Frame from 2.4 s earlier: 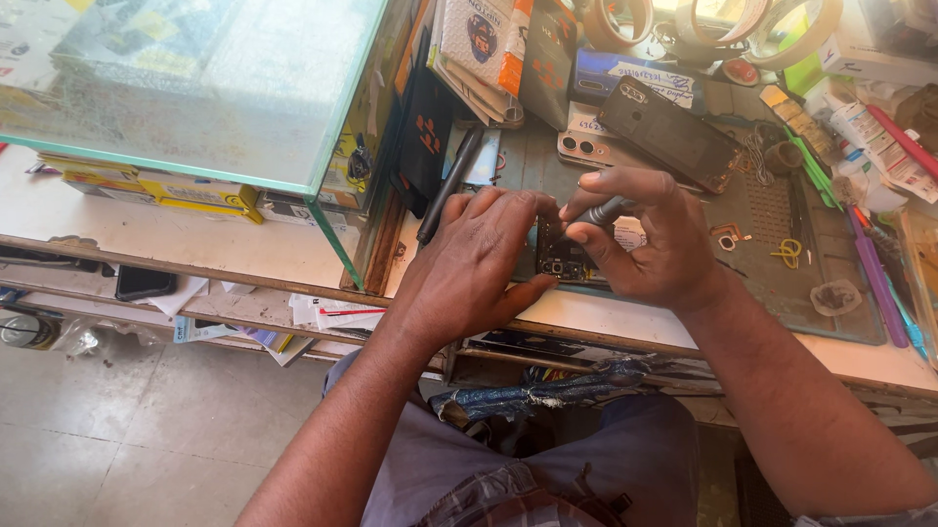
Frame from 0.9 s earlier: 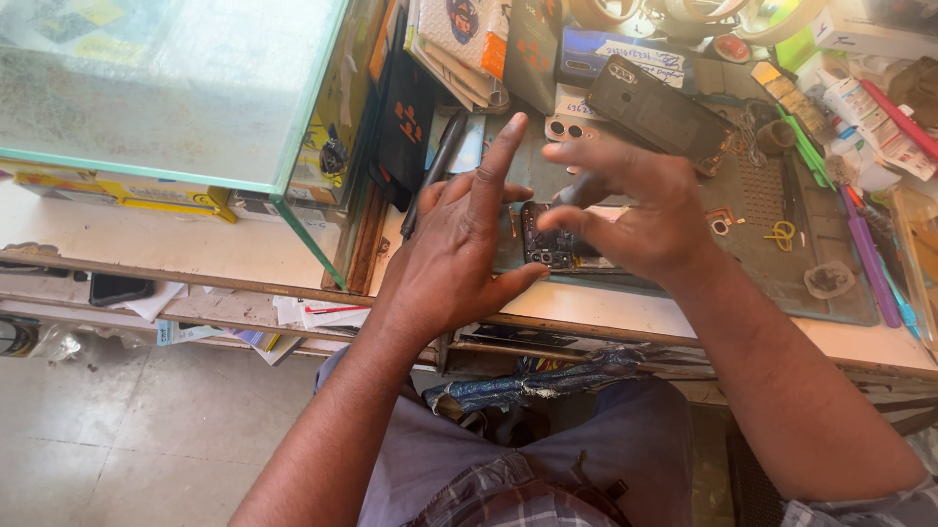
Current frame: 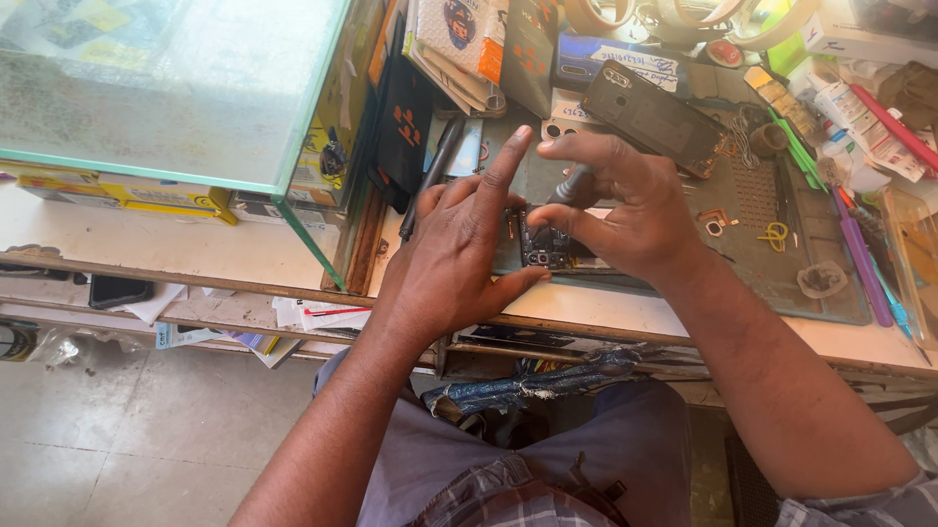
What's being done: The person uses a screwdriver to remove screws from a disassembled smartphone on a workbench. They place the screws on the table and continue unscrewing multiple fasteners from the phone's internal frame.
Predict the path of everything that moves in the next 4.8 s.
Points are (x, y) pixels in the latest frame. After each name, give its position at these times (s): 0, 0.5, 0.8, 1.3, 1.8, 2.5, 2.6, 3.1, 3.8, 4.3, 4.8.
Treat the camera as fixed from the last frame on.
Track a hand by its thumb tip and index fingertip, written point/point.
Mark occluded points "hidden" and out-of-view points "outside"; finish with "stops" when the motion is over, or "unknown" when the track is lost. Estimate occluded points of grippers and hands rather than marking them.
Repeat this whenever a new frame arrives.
grey precision screwdriver: (570, 189) (563, 192) (574, 184) (632, 158) (618, 164) (616, 168) (617, 167) (641, 158) (643, 187) (620, 227) (614, 229)
opened smartphone with exposed battery: (583, 240) (586, 239) (586, 238) (598, 240) (598, 243) (594, 239) (593, 240) (606, 241) (609, 246) (603, 240) (600, 242)
left hand: (542, 278)/(512, 129) (543, 276)/(514, 130) (543, 277)/(516, 130) (543, 286)/(534, 140) (540, 279)/(530, 173) (545, 271)/(508, 218) (538, 261)/(505, 181) (545, 262)/(538, 176) (526, 275)/(561, 158) (526, 274)/(560, 166) (533, 274)/(564, 171)
right hand: (539, 221)/(541, 143) (537, 227)/(539, 146) (540, 218)/(564, 135) (589, 186)/(645, 108) (575, 190)/(619, 112) (573, 191)/(613, 115) (575, 191)/(616, 118) (603, 173)/(652, 103) (601, 206)/(639, 132) (589, 247)/(611, 180) (585, 245)/(597, 187)

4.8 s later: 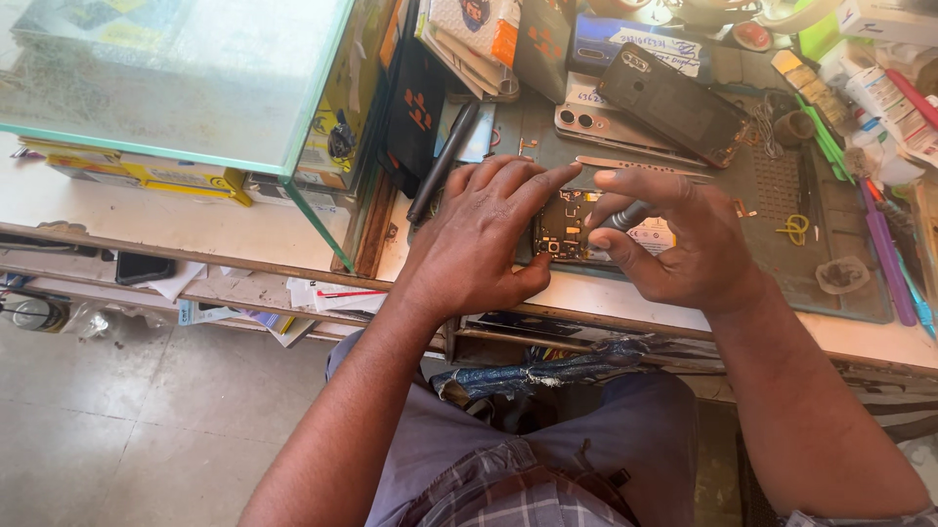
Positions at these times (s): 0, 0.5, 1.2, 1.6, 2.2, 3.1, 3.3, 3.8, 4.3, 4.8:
grey precision screwdriver: (623, 220) (614, 225) (614, 224) (621, 205) (622, 214) (615, 217) (782, 144) (789, 212) (775, 171) (591, 181)
fingerprint sensor with flex cable: (731, 217) (731, 217) (731, 217) (731, 217) (731, 217) (731, 217) (731, 217) (731, 217) (649, 220) (575, 223)
left hand: (539, 264)/(573, 158) (536, 265)/(571, 158) (534, 261)/(569, 154) (535, 260)/(568, 150) (535, 263)/(566, 150) (535, 264)/(565, 150) (533, 263)/(562, 161) (532, 261)/(561, 176) (532, 256)/(560, 173) (530, 226)/(541, 196)
right hand: (592, 235)/(606, 175) (590, 250)/(597, 183) (603, 255)/(596, 190) (589, 240)/(589, 170) (585, 251)/(592, 171) (585, 247)/(590, 176) (733, 163)/(756, 77) (749, 222)/(778, 209) (742, 189)/(740, 178) (580, 205)/(571, 189)

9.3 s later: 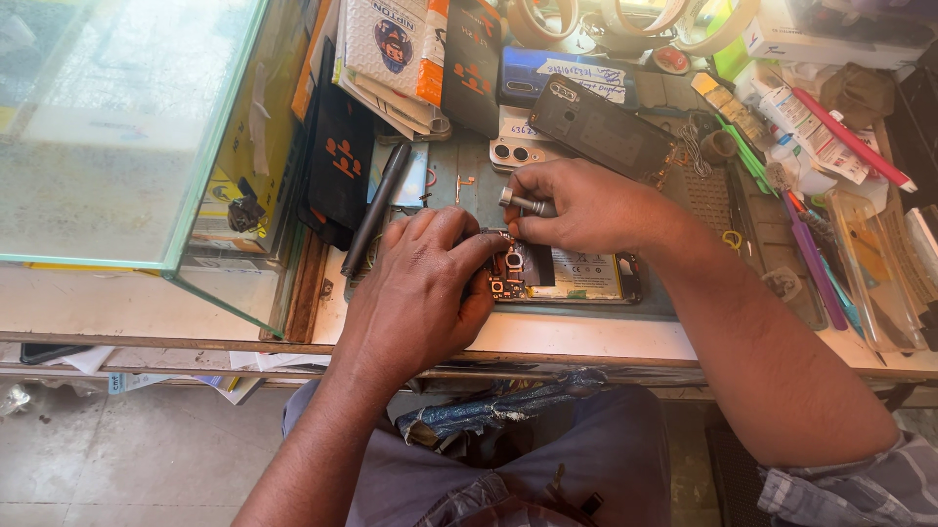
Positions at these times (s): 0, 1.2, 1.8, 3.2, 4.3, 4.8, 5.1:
grey precision screwdriver: (529, 203) (541, 183) (553, 182) (736, 215) (542, 160) (533, 170) (528, 175)
left hand: (480, 283)/(499, 243) (486, 287)/(505, 251) (492, 293)/(504, 262) (509, 296)/(504, 213) (475, 250)/(472, 226) (481, 253)/(475, 235) (474, 249)/(473, 242)
right hand: (517, 234)/(512, 216) (525, 202)/(525, 188) (524, 205)/(538, 188) (716, 215)/(735, 203) (526, 187)/(533, 158) (515, 200)/(521, 170) (513, 206)/(520, 170)

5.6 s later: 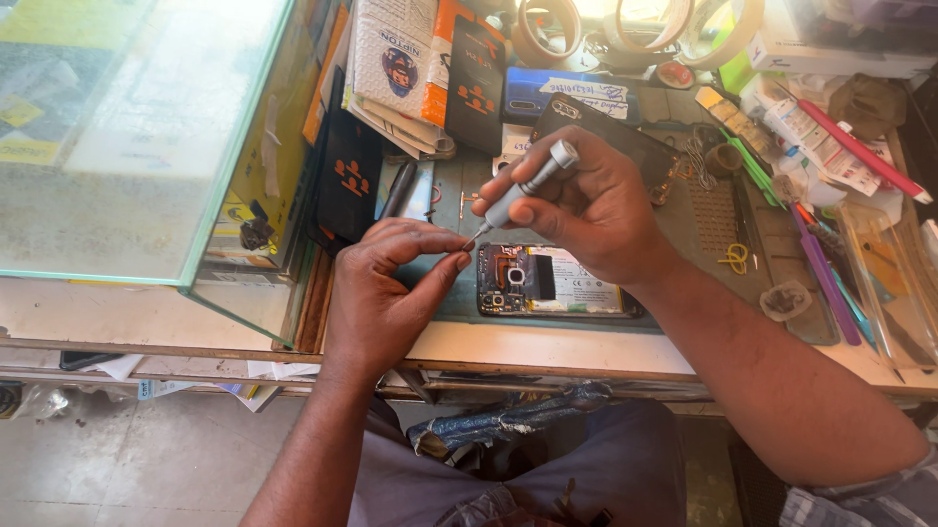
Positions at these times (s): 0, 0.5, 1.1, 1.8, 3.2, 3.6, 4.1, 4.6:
grey precision screwdriver: (525, 187) (530, 185) (521, 183) (542, 183) (558, 203) (546, 205) (547, 199) (549, 207)
left hand: (462, 259)/(462, 245) (457, 239)/(459, 241) (455, 233)/(455, 237) (521, 313)/(483, 214) (516, 326)/(482, 231) (480, 267)/(482, 247) (485, 279)/(485, 256) (481, 276)/(478, 270)
right hand: (523, 212)/(525, 179) (528, 207)/(532, 174) (528, 205)/(527, 171) (531, 204)/(517, 151) (525, 240)/(515, 174) (534, 238)/(525, 184) (521, 237)/(523, 196) (534, 239)/(533, 201)

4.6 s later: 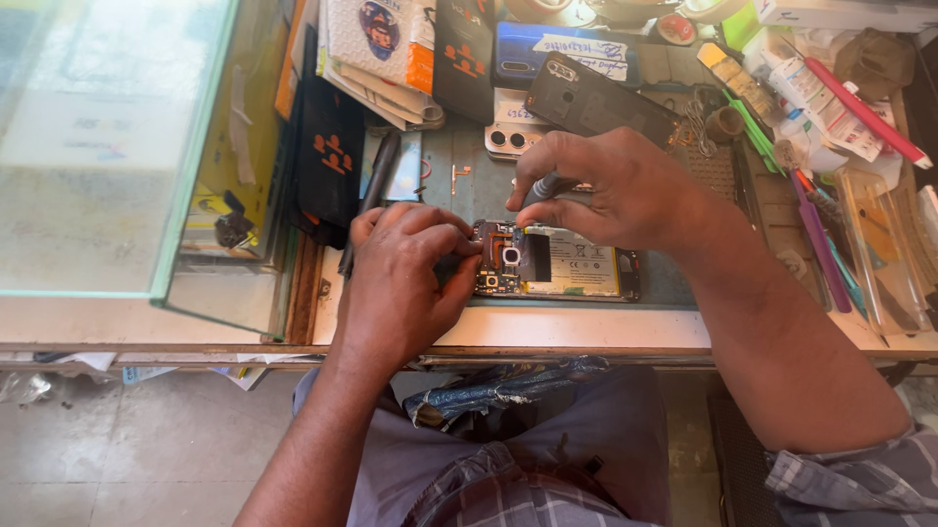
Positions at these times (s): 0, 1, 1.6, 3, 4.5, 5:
grey precision screwdriver: (544, 189) (557, 202) (576, 193) (568, 193) hidden hidden
left hand: (473, 262)/(469, 255) (453, 252)/(467, 217) (513, 336)/(474, 215) (518, 349)/(471, 216) unknown
right hand: (527, 223)/(527, 184) (535, 230)/(538, 209) (569, 219)/(539, 215) (569, 213)/(536, 212) unknown

